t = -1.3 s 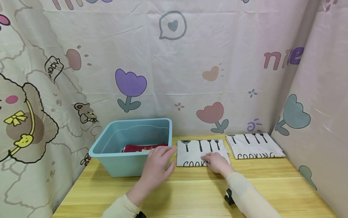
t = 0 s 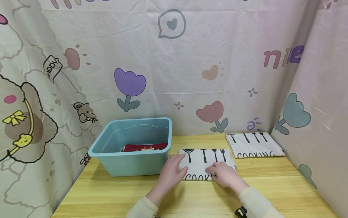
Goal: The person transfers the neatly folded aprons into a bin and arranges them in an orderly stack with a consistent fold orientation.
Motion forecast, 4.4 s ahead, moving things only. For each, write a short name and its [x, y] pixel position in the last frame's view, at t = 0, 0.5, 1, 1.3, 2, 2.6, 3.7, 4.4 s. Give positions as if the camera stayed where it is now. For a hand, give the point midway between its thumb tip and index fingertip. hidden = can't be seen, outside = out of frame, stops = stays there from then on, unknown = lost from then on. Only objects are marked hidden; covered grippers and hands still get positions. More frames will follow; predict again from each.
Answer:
folded white apron with utensil print: [207, 163] [210, 167] [210, 169] [210, 168] [211, 168] [211, 169] [211, 170] [217, 163]
right hand: [206, 176] [210, 180] [211, 175] [215, 167] [231, 162] [233, 164] [235, 166] [240, 160]

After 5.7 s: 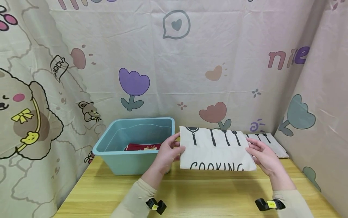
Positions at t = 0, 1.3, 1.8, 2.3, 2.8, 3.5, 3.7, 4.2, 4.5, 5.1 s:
folded white apron with utensil print: [215, 149] [183, 134] [173, 131] [163, 130] [152, 130] [144, 130] [142, 130] [140, 132] [146, 147] [146, 147]
left hand: [180, 140] [147, 128] [137, 125] [128, 124] [118, 125] [109, 125] [108, 125] [106, 126] [106, 129] [115, 133]
right hand: [244, 144] [215, 128] [203, 124] [191, 122] [178, 123] [168, 122] [167, 123] [165, 124] [168, 125] [183, 130]

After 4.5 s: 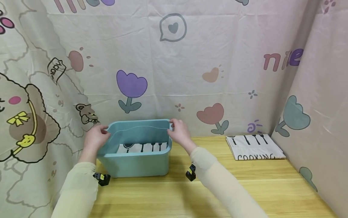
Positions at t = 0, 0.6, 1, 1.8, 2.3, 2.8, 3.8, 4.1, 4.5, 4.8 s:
folded white apron with utensil print: [255, 147] [255, 147] [255, 147] [255, 147] [255, 147] [255, 147] [255, 147] [255, 147] [251, 150] [248, 152]
left hand: [103, 131] [112, 135] [116, 136] [128, 139] [135, 143] [144, 145] [154, 150] [159, 151] [168, 149] [174, 149]
right hand: [165, 127] [180, 131] [186, 135] [199, 143] [213, 148] [225, 150] [238, 157] [238, 158] [234, 162] [230, 164]

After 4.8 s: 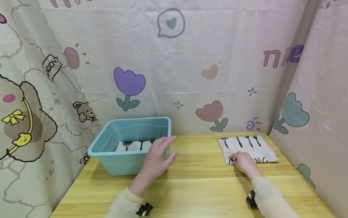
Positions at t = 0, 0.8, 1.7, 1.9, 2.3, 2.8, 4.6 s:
folded white apron with utensil print: [247, 150] [238, 153] [224, 159] [221, 162] stops
left hand: [173, 147] [189, 154] [185, 156] [184, 157] [184, 157] [186, 157] [188, 158]
right hand: [229, 162] [219, 167] [206, 173] [202, 177] [199, 174] [217, 158] [240, 160]

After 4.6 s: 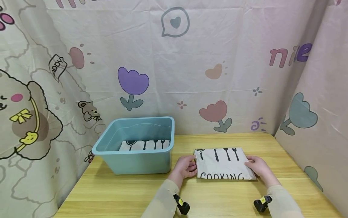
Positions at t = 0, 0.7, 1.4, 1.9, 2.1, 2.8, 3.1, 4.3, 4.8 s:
folded white apron with utensil print: [223, 163] [224, 164] [227, 155] [227, 147] [226, 143] [213, 136] [205, 133] [172, 126] [158, 127]
left hand: [192, 159] [194, 160] [195, 149] [193, 140] [191, 136] [177, 127] [169, 125] [137, 120] [124, 122]
right hand: [245, 161] [244, 160] [252, 152] unknown

